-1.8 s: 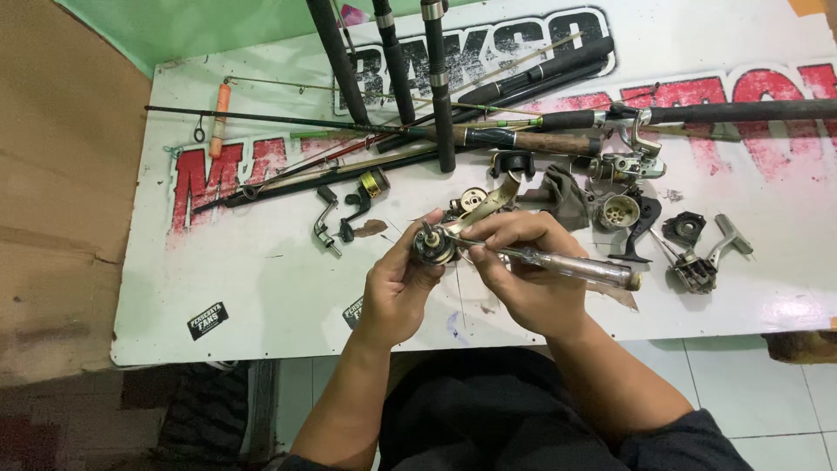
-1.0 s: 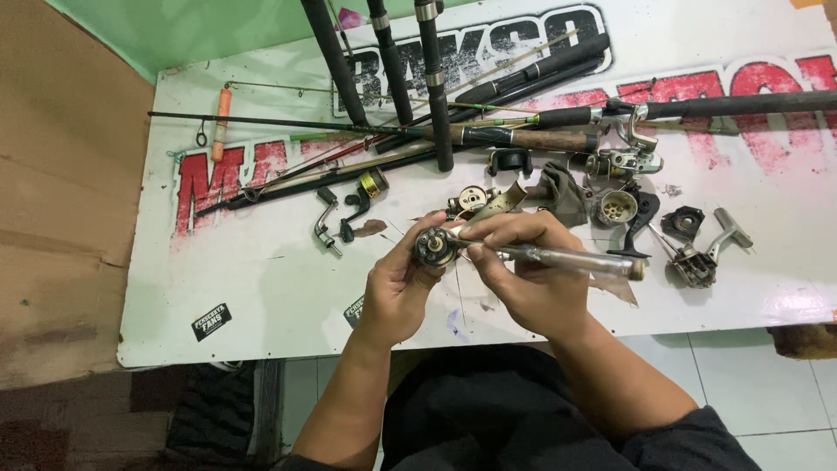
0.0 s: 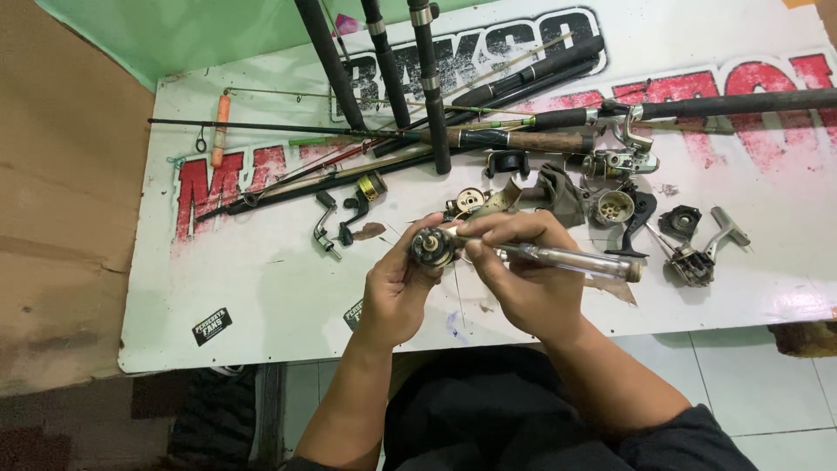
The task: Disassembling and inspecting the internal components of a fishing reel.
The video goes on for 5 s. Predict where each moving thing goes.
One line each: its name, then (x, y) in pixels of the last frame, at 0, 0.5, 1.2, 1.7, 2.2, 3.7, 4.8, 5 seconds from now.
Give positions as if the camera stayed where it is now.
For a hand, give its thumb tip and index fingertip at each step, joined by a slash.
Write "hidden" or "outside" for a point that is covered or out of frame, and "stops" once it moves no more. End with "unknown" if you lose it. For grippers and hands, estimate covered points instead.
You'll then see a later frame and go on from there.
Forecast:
clear-handled screwdriver: (552, 256) (542, 258) (543, 248) (542, 250) (543, 250) (542, 234) (538, 272) (542, 269)
left hand: (440, 264)/(439, 221) (435, 262)/(434, 217) (445, 258)/(425, 214) (450, 263)/(426, 218) (454, 254)/(421, 214) stops

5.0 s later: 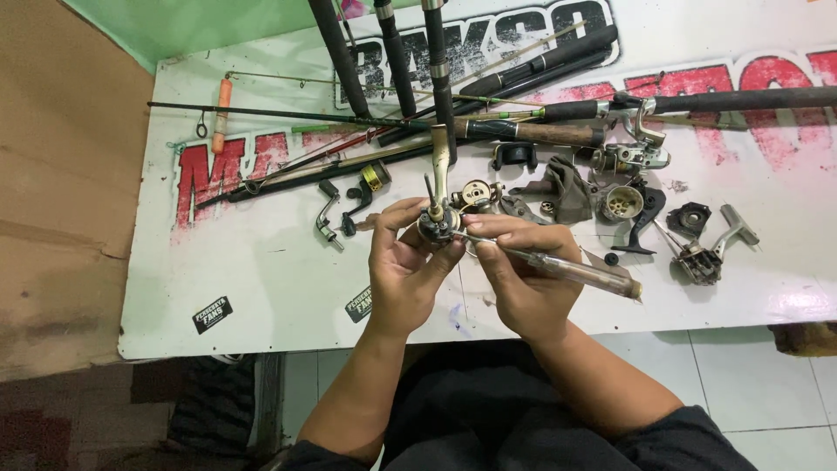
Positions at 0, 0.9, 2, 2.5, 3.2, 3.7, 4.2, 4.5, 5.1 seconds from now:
clear-handled screwdriver: (552, 264) (555, 235) (523, 229) (527, 242) hidden hidden hidden hidden hidden
gray cleaning rag: (564, 188) (564, 188) (564, 188) (567, 180) (471, 239) (500, 216) (484, 224) (488, 238) (491, 256)
left hand: (462, 246)/(427, 208) (463, 246)/(423, 208) (442, 240)/(410, 211) (450, 243)/(418, 208) (459, 243)/(430, 218) (464, 250)/(424, 216) (466, 254)/(425, 219) (457, 249)/(417, 217) (460, 252)/(418, 215)
right hand: (476, 244)/(503, 244) (493, 232)/(517, 230) (528, 253)/(536, 248) (564, 205)/(561, 194) (463, 245)/(468, 235) (498, 221)/(505, 203) (475, 234)/(465, 229) (485, 241)/(475, 240) (488, 244)/(478, 247)

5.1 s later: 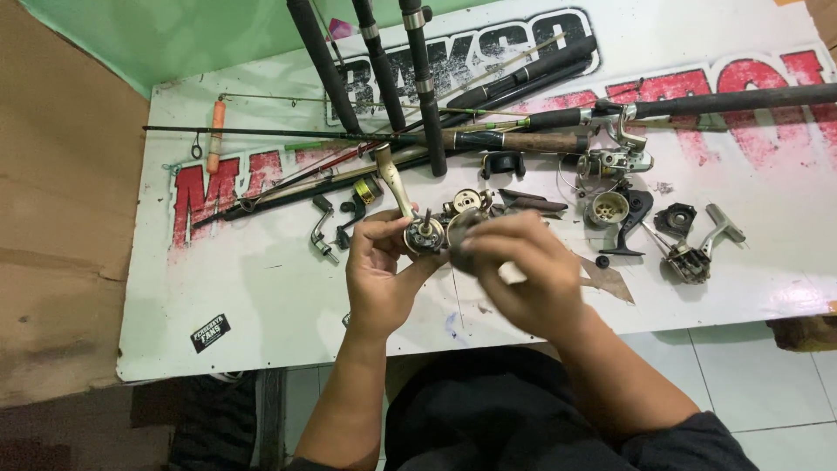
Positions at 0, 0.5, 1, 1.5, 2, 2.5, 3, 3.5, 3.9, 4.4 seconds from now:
metal fishing reel body with gold stem: (424, 235) (435, 228) (453, 236) (458, 232) (460, 243) (457, 239) (441, 172) (439, 140) (441, 156) (438, 183)
gray cleaning rag: (464, 241) (469, 236) (488, 262) (491, 265) (494, 275) (488, 267) (474, 173) (462, 133) (475, 161) (469, 193)
left hand: (449, 256)/(407, 222) (460, 260)/(429, 215) (460, 269)/(447, 228) (463, 263)/(451, 223) (464, 273)/(453, 230) (463, 269)/(453, 227) (445, 196)/(434, 161) (437, 162)/(431, 132) (442, 181)/(426, 152) (436, 199)/(426, 156)
right hand: (474, 245)/(464, 248) (469, 229)/(469, 218) (479, 260)/(483, 242) (489, 262)/(490, 247) (484, 269)/(485, 257) (485, 260)/(484, 248) (477, 186)/(475, 165) (468, 162)/(453, 135) (469, 181)/(467, 153) (462, 202)/(458, 174)

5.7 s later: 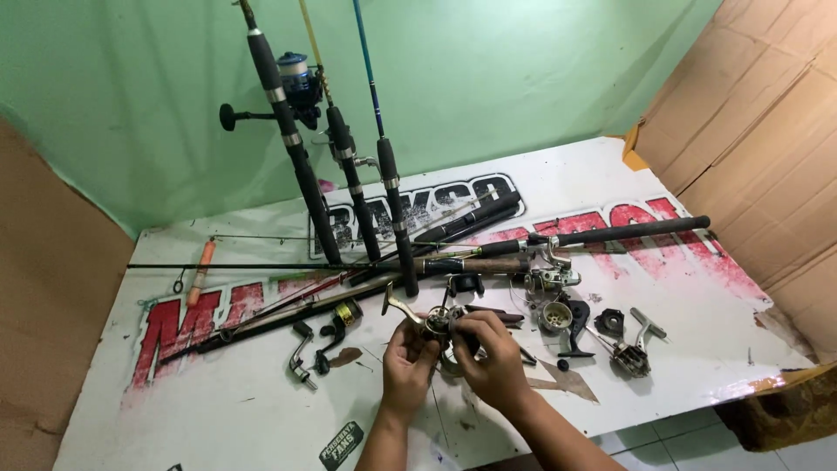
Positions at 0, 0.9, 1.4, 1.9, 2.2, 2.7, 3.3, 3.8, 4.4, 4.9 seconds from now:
metal fishing reel body with gold stem: (435, 324) (440, 327) (436, 320) (440, 307) (444, 305) stops
gray cleaning rag: (464, 334) (472, 324) (469, 317) (474, 303) (475, 301) (476, 307) (481, 303) (481, 309) stops
left hand: (438, 344)/(430, 318) (445, 341)/(435, 316) (443, 334)/(431, 313) (449, 323)/(426, 292) (451, 321)/(431, 292) (454, 322)/(435, 299) (461, 319)/(440, 298) (462, 325)/(442, 302) (461, 324)/(442, 301) (454, 326)/(440, 300)
right hand: (456, 341)/(454, 325) (464, 333)/(461, 323) (464, 326)/(461, 312) (468, 312)/(466, 296) (469, 313)/(468, 297) (468, 313)/(467, 297) (473, 301)/(473, 291) (474, 306)/(472, 298) (471, 311)/(470, 303) (472, 322)/(471, 302)

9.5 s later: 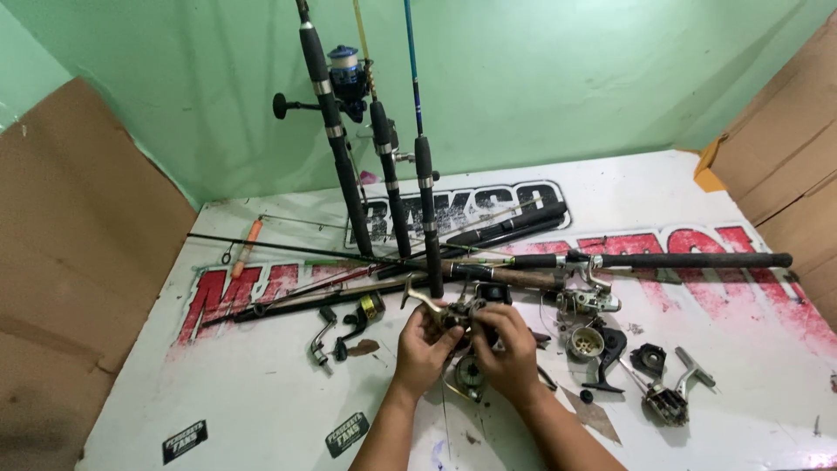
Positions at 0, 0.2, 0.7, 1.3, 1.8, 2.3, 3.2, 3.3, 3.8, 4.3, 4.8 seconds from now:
metal fishing reel body with gold stem: (454, 318) (447, 320) (444, 321) (442, 322) stops
gray cleaning rag: (484, 327) (478, 327) (476, 329) (474, 330) (468, 336) stops
left hand: (458, 332)/(447, 306) (456, 339)/(440, 309) (454, 339)/(439, 313) (451, 340)/(436, 314) (446, 341)/(435, 314) (441, 340)/(432, 313) stops
right hand: (476, 326)/(477, 315) (471, 331)/(471, 313) (465, 328)/(467, 315) (464, 330)/(463, 317) (459, 333)/(456, 320) (461, 328)/(457, 318) (458, 335)/(457, 322) (465, 333)/(460, 318) (464, 334)/(461, 318) (455, 336)/(457, 325) (456, 337)/(457, 322)

